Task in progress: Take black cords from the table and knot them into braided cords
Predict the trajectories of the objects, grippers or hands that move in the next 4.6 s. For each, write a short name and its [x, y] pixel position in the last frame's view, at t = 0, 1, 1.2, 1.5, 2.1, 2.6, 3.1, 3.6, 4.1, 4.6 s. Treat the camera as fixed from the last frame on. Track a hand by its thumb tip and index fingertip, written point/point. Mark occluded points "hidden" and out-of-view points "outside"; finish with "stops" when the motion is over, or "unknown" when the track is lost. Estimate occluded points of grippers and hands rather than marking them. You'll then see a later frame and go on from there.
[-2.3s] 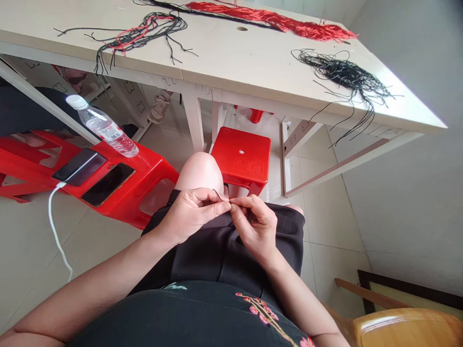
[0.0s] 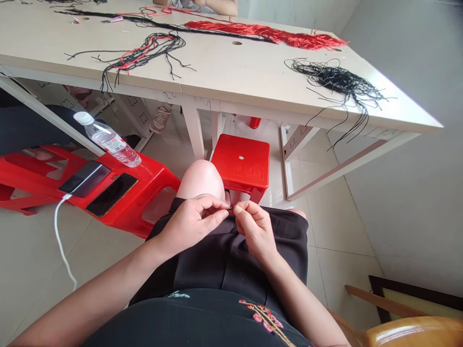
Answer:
black braided cord: [231, 208] [228, 211] [228, 212] [230, 214] [228, 217] [227, 215] [217, 224] [222, 218] [223, 221] [228, 217]
left hand: [228, 212]/[230, 209] [225, 212]/[223, 223] [225, 212]/[225, 223] [226, 211]/[225, 222] [226, 215]/[223, 225] [223, 216]/[229, 214] [213, 226]/[211, 231] [222, 222]/[222, 223] [214, 227]/[214, 233] [224, 221]/[226, 221]
right hand: [235, 206]/[234, 217] [233, 216]/[233, 195] [231, 216]/[227, 202] [236, 211]/[234, 217] [229, 214]/[229, 221] [228, 211]/[229, 220] [221, 223]/[219, 228] [225, 218]/[223, 223] [226, 220]/[223, 225] [232, 211]/[230, 215]

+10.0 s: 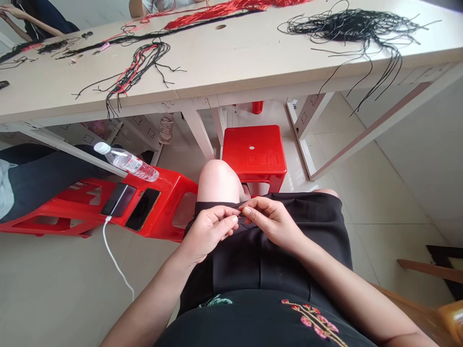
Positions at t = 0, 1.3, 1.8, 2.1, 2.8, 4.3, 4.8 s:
black braided cord: [241, 210] [241, 221] [245, 211] [237, 207] [213, 208] [222, 201] [226, 202]
left hand: [238, 218]/[240, 217] [235, 224]/[234, 230] [243, 210]/[245, 217] [218, 210]/[222, 206] [167, 214]/[166, 205] [182, 209]/[179, 200] [187, 210]/[187, 201]
right hand: [244, 209]/[243, 215] [245, 222]/[244, 229] [248, 211]/[248, 212] [254, 201]/[257, 207] [255, 198]/[259, 205] [267, 193]/[270, 200] [266, 194]/[268, 200]

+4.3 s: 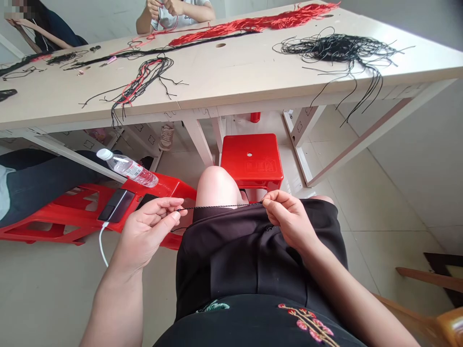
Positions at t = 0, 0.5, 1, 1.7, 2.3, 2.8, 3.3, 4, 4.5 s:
black braided cord: [221, 206] [224, 208] [239, 227] [230, 231] [222, 241] [230, 238] [226, 238] [251, 233] [262, 212]
left hand: [182, 214]/[180, 205] [187, 215]/[187, 207] [219, 241]/[224, 218] [229, 231]/[231, 239] [222, 241]/[222, 247] [231, 238]/[232, 246] [222, 242]/[217, 247] [246, 235]/[243, 240] [260, 214]/[260, 216]
right hand: [263, 198]/[266, 206] [262, 200]/[265, 206] [245, 211]/[250, 219] [230, 228]/[237, 236] [220, 241]/[229, 245] [234, 236]/[237, 243] [228, 241]/[230, 246] [255, 227]/[257, 236] [267, 217]/[264, 214]

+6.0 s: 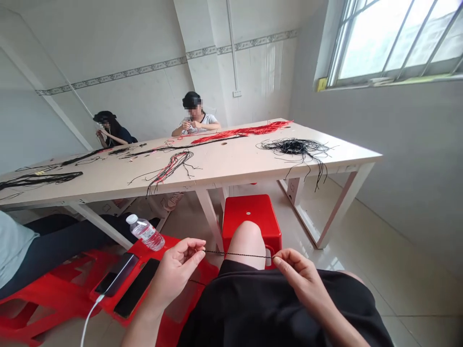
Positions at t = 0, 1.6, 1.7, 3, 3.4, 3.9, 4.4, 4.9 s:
black braided cord: [239, 254] [237, 155] [237, 155] [238, 155] [236, 155] [243, 216] [237, 282] [237, 287]
left hand: [204, 251]/[204, 245] [220, 159]/[219, 154] [220, 159]/[219, 154] [220, 159]/[220, 156] [219, 161]/[219, 158] [246, 217]/[248, 203] [235, 276]/[237, 282] [236, 290]/[245, 294]
right hand: [275, 258]/[277, 267] [257, 152]/[257, 152] [257, 152]/[257, 152] [258, 152]/[257, 152] [255, 148]/[255, 150] [245, 210]/[247, 216] [240, 284]/[240, 278] [236, 291]/[233, 290]

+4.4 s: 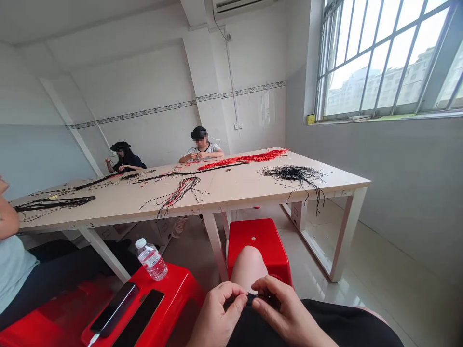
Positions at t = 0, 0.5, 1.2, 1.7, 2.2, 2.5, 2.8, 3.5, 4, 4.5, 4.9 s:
black braided cord: [250, 300] [250, 305] [255, 285] [258, 286] [260, 287] [252, 278] [247, 274] [243, 274] [265, 288] [265, 288] [263, 295]
left hand: [248, 293]/[249, 301] [249, 310]/[258, 315] [251, 288]/[252, 273] [255, 290]/[256, 273] [257, 291]/[257, 276] [228, 279]/[228, 266] [214, 274]/[210, 261] [209, 268]/[203, 261] [262, 289]/[266, 282] [261, 290]/[266, 283] [259, 296]/[264, 302]
right hand: [253, 300]/[252, 297] [250, 305]/[247, 309] [257, 285]/[258, 290] [260, 286]/[263, 292] [263, 286]/[266, 293] [274, 276]/[277, 284] [278, 273]/[281, 282] [278, 277]/[279, 284] [265, 281]/[268, 295] [265, 283]/[269, 296] [266, 294]/[270, 303]

